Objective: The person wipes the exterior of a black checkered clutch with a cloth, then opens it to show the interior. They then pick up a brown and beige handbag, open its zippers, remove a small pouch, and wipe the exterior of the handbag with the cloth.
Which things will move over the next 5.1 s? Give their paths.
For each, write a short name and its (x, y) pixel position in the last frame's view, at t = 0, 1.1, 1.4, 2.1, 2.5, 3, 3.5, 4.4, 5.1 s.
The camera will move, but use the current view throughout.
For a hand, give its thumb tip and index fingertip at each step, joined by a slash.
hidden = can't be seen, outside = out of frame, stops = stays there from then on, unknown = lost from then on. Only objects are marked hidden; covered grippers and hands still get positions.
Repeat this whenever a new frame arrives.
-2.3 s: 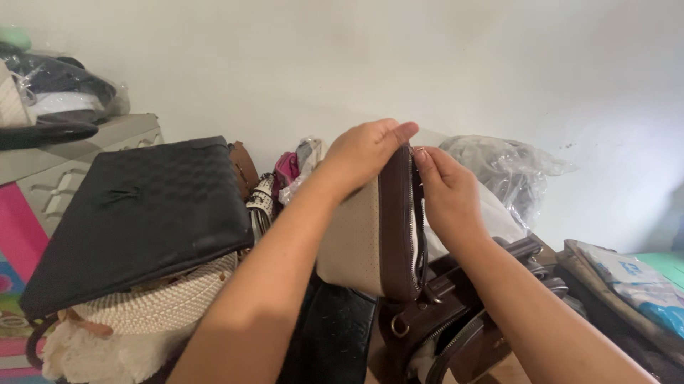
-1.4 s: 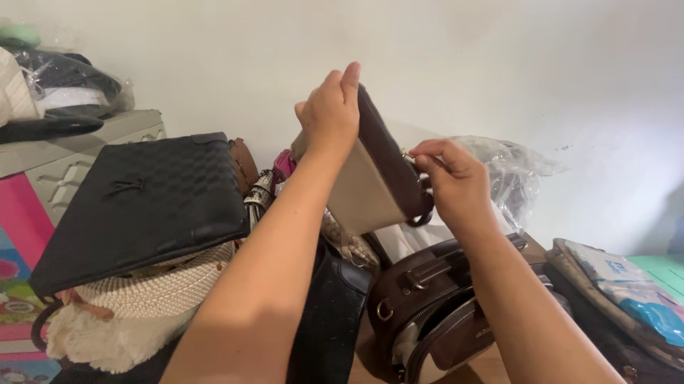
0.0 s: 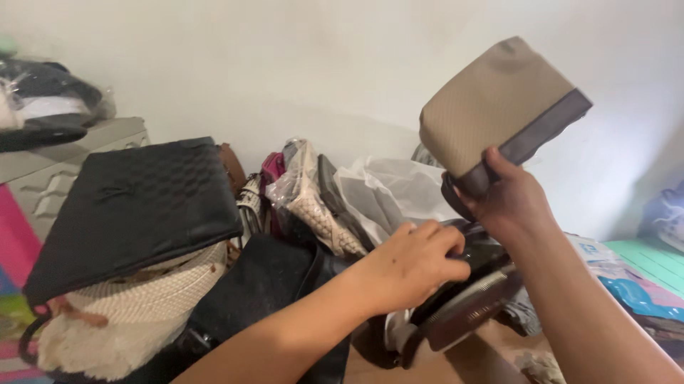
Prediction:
small beige pouch with brown trim and wrist strap: (500, 115) (510, 184) (482, 190) (466, 166) (501, 216) (473, 214) (546, 133) (509, 164) (512, 205)
brown and beige handbag: (454, 293) (455, 299) (455, 299) (455, 299) (455, 299) (495, 346) (454, 300) (455, 274) (458, 279)
left hand: (439, 280)/(452, 282) (471, 169)/(468, 159) (452, 139)/(473, 169) (438, 147)/(417, 135) (500, 212)/(418, 155) outside (452, 253)/(476, 256) (416, 235)/(428, 233) (448, 333)/(462, 301)
right hand: (493, 147)/(480, 145) (525, 169)/(496, 170) (515, 183)/(488, 186) (514, 180)/(532, 158) (520, 216)/(548, 173) (507, 212)/(529, 195) (587, 167)/(573, 169) (524, 203)/(518, 182) (515, 220)/(510, 194)

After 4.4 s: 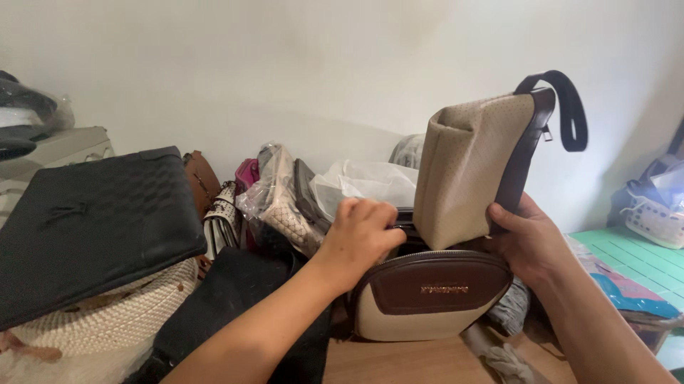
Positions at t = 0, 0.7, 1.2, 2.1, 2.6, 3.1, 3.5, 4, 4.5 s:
small beige pouch with brown trim and wrist strap: (478, 167) (482, 208) (467, 222) (443, 252) (418, 260) (423, 268) (398, 264) (396, 263) hidden
brown and beige handbag: (427, 279) (432, 284) (429, 290) (434, 271) (424, 272) (419, 266) (417, 271) (418, 269) (432, 268)
left hand: (387, 243)/(399, 240) (421, 341)/(436, 306) (401, 341)/(439, 319) (425, 340)/(412, 321) (378, 260)/(372, 252) (389, 266)/(393, 253) (391, 282)/(367, 220) (373, 272)/(368, 221) (382, 256)/(380, 220)
right hand: (492, 206)/(487, 185) (484, 224)/(479, 197) (488, 238)/(488, 222) (479, 257)/(488, 234) (465, 244)/(453, 241) (448, 256)/(449, 260) (407, 271)/(393, 204) (415, 240)/(389, 210) (435, 220)/(419, 205)

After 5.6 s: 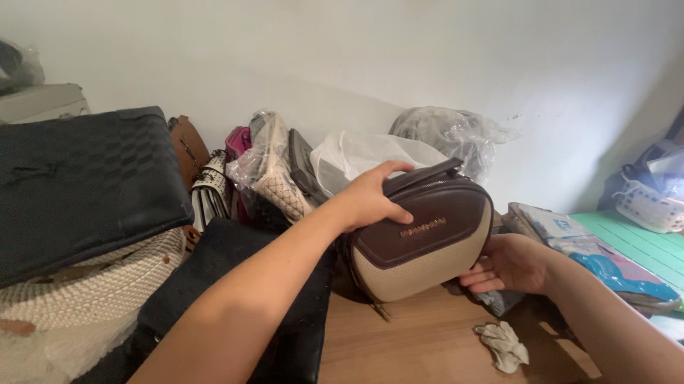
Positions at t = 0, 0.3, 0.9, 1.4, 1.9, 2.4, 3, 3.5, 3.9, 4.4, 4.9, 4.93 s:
left hand: (408, 222)/(416, 170) (397, 230)/(421, 182) (397, 252)/(428, 198) (403, 251)/(426, 182) (414, 252)/(425, 175) (414, 253)/(412, 171) (420, 204)/(434, 178) (422, 199)/(432, 196) (418, 204)/(436, 184) (396, 184)/(413, 168) (405, 173)/(409, 166) (405, 174)/(409, 168)
right hand: (484, 241)/(471, 261) (487, 236)/(486, 240) (493, 188)/(509, 174) (475, 166)/(494, 163) (475, 158)/(491, 154) (462, 172)/(476, 167) (489, 177)/(503, 168) (412, 220)/(423, 203) (371, 312)/(372, 302) (396, 313)/(389, 300) (499, 302)/(497, 297) (501, 297)/(500, 287)

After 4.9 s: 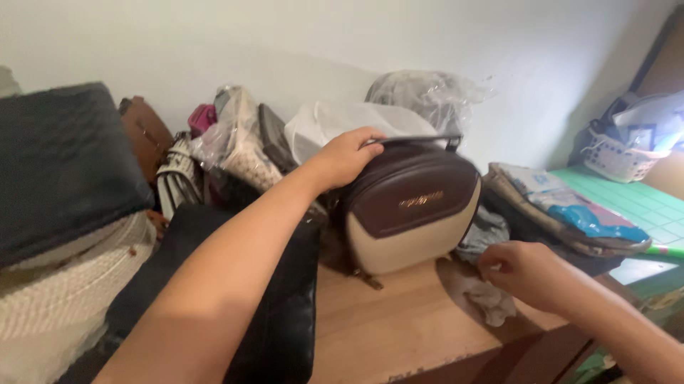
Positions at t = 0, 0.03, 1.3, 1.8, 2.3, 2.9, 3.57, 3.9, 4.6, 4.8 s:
brown and beige handbag: (409, 206) (407, 210) (393, 226) (417, 214) (401, 215) (408, 214) (407, 227) (413, 228) (396, 227) (395, 230)
grey cloth: (484, 231) (484, 231) (409, 143) (415, 143) (459, 160) (480, 185) (518, 200) (520, 219) (479, 239) (478, 240)
left hand: (381, 148)/(385, 141) (381, 150)/(385, 143) (372, 160)/(373, 165) (371, 153)/(377, 159) (380, 159)/(377, 166) (374, 160)/(374, 163) (386, 162)/(393, 155) (381, 160)/(391, 156) (373, 161)/(380, 161) (374, 160)/(380, 161)
right hand: (483, 273)/(481, 268) (485, 268)/(483, 258) (380, 183)/(397, 186) (349, 202)/(364, 184) (451, 181)/(447, 176) (472, 160)/(452, 163) (528, 188)/(510, 183) (531, 193)/(507, 174) (460, 245)/(461, 195) (468, 211)/(461, 198)

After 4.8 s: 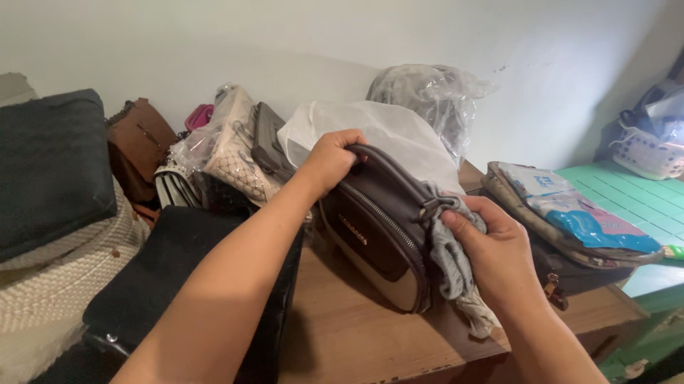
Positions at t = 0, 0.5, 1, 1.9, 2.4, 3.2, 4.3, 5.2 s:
brown and beige handbag: (379, 229) (388, 226) (386, 231) stops
grey cloth: (451, 243) (482, 236) (467, 251) stops
crumpled white wipe: (478, 316) (478, 316) (456, 303) (435, 224) (443, 227) (448, 223) (430, 228) (432, 227)
left hand: (359, 157)/(364, 159) (351, 157)/(363, 151) (343, 160)/(369, 144) (391, 150)/(392, 160) (391, 151)/(393, 162) (391, 151)/(391, 162) (392, 153)/(394, 158) (390, 155)/(394, 164)
right hand: (444, 212)/(440, 198) (499, 213)/(502, 204) (460, 324)/(453, 286) (441, 214)/(449, 207) (434, 219)/(445, 215) (446, 208)/(452, 215) (440, 223)/(446, 221) (448, 221)/(455, 223)

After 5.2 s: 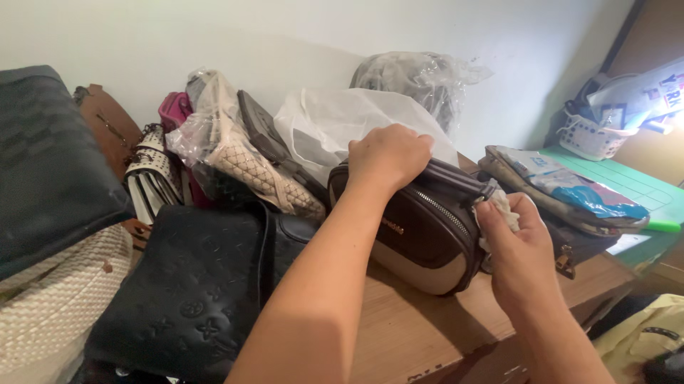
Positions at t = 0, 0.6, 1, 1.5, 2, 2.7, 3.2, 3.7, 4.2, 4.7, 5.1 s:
grey cloth: (481, 251) (481, 251) (481, 251) (528, 200) (485, 261) (476, 259) (500, 256) (535, 241) (518, 283) (538, 269) (552, 278)
crumpled white wipe: (499, 213) (526, 213) (537, 285) (504, 298) stops
right hand: (486, 208)/(490, 209) (475, 210)/(477, 212) (496, 257)/(502, 253) (521, 192)/(533, 186) (474, 227)/(479, 216) (481, 211)/(483, 192) (493, 205)/(485, 187) (541, 210)/(540, 187) (500, 255)/(489, 241) (519, 229)/(506, 216) (520, 238)/(509, 228)

